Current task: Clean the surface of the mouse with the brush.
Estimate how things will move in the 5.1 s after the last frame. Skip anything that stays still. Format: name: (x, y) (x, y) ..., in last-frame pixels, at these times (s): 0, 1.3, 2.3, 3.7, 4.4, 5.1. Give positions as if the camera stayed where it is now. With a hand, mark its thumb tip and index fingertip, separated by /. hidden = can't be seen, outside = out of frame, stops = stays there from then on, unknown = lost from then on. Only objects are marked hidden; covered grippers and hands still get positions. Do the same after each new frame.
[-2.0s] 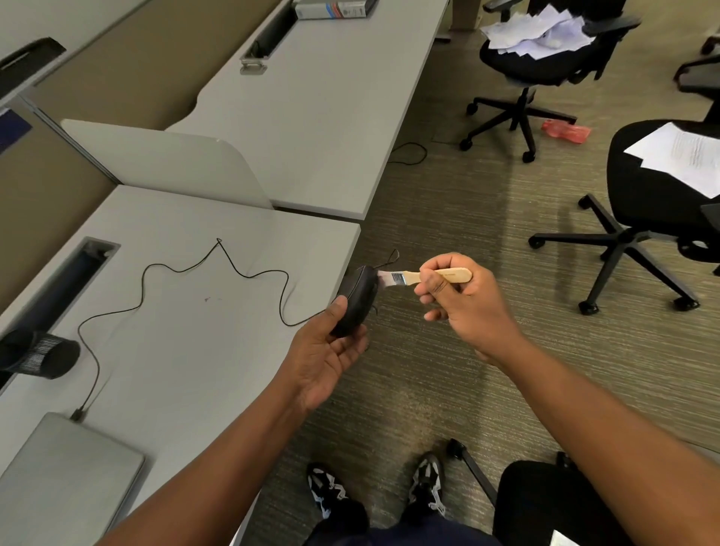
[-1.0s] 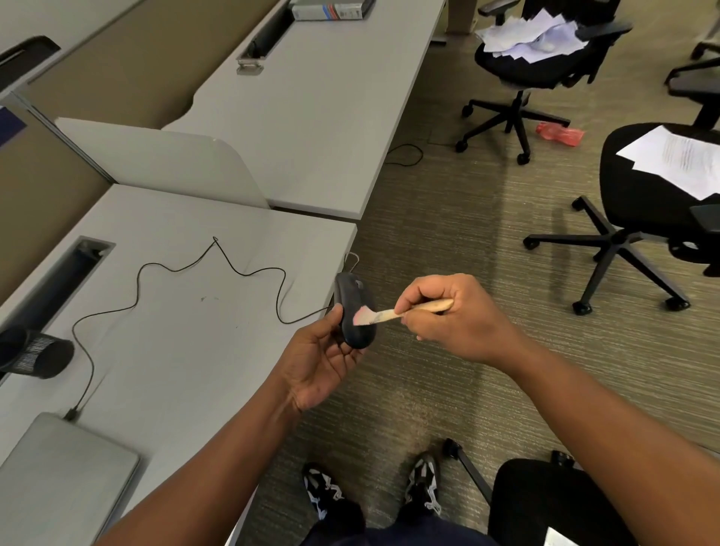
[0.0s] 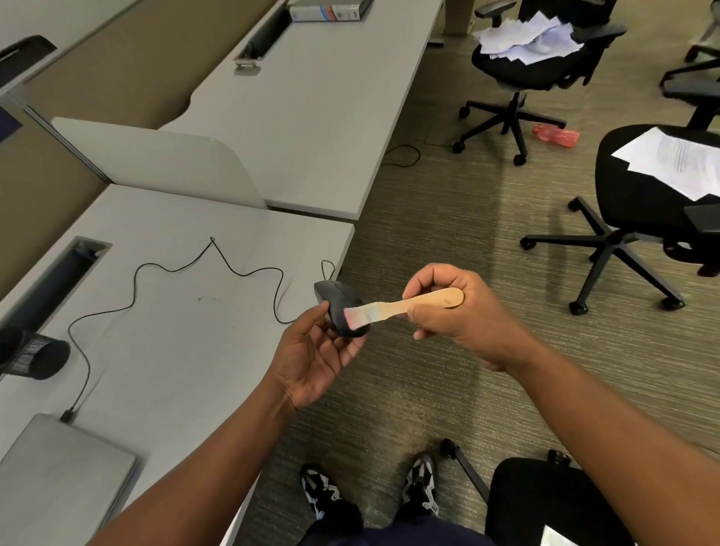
black wired mouse: (341, 307) (355, 317) (361, 333) (348, 311) (353, 312) (338, 305)
small wooden-handled brush: (404, 306) (408, 278) (397, 260) (422, 289) (417, 275) (386, 302)
left hand: (338, 303)/(353, 309) (349, 316)/(368, 308) (351, 335)/(366, 331) (346, 316)/(351, 300) (352, 338)/(348, 286) (341, 314)/(332, 286)
right hand: (408, 318)/(405, 304) (415, 266)/(413, 267) (404, 255)/(400, 257) (422, 279)/(420, 287) (406, 274)/(386, 274) (391, 310)/(382, 307)

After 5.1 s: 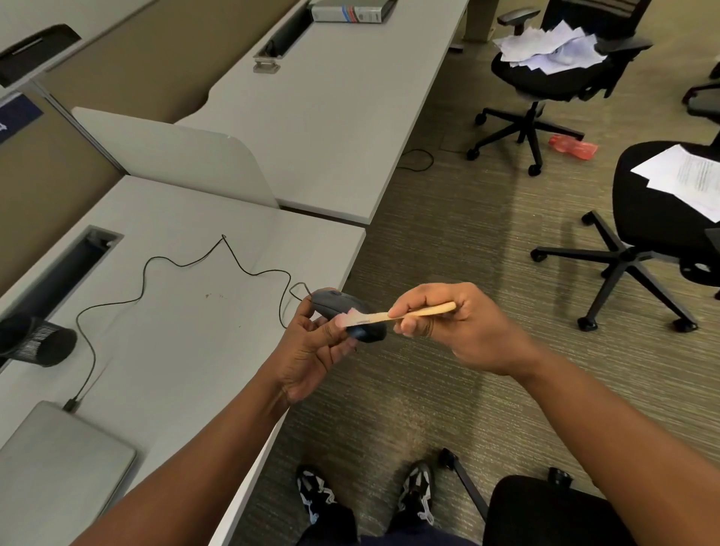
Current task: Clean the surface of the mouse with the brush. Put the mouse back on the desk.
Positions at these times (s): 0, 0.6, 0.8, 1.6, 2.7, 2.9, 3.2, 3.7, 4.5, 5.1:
black wired mouse: (348, 313) (347, 310) (340, 306) (364, 322) (344, 300) (342, 295) (345, 294) (367, 322) (294, 323) (210, 279)
small wooden-handled brush: (398, 315) (401, 308) (407, 321) (436, 294) (429, 304) (420, 306) (414, 308) (403, 285) (357, 284) (250, 279)
left hand: (351, 323)/(342, 292) (351, 316)/(340, 288) (346, 313)/(338, 288) (359, 333)/(370, 298) (341, 314)/(344, 282) (331, 309)/(337, 280) (336, 307)/(340, 281) (361, 337)/(361, 292) (295, 339)/(295, 297) (220, 298)/(218, 266)
right hand: (404, 323)/(394, 319) (405, 322)/(393, 313) (413, 333)/(400, 328) (433, 300)/(426, 286) (432, 302)/(425, 299) (424, 304)/(418, 301) (419, 305)/(414, 301) (406, 277)/(401, 277) (340, 269)/(326, 276) (230, 308)/(234, 265)

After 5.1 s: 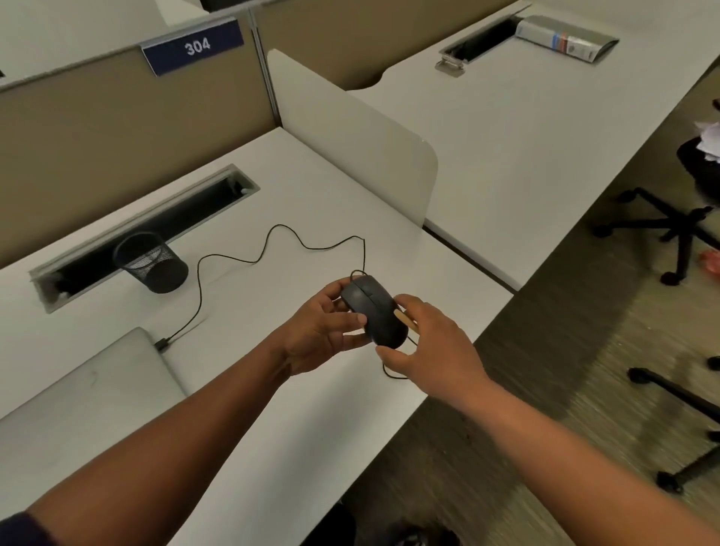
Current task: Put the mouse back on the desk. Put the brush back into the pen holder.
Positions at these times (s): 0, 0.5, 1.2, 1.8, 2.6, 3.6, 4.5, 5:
black wired mouse: (375, 311) (320, 191) (363, 291) (365, 296) (362, 292) (358, 298) hidden hidden
small wooden-handled brush: (407, 322) (360, 207) (388, 296) (387, 303) (382, 302) (365, 278) (145, 242) (137, 256)
left hand: (365, 326)/(370, 286) (315, 210)/(316, 168) (343, 286)/(350, 286) (344, 281)/(343, 278) (342, 283)/(336, 276) (260, 331)/(250, 309) (148, 398)/(121, 344) (148, 397)/(121, 343)
right hand: (375, 347)/(392, 295) (332, 226)/(349, 179) (372, 323)/(377, 283) (372, 324)/(379, 289) (370, 317)/(377, 286) (365, 258)/(366, 267) (145, 242)/(143, 239) (146, 258)/(138, 256)

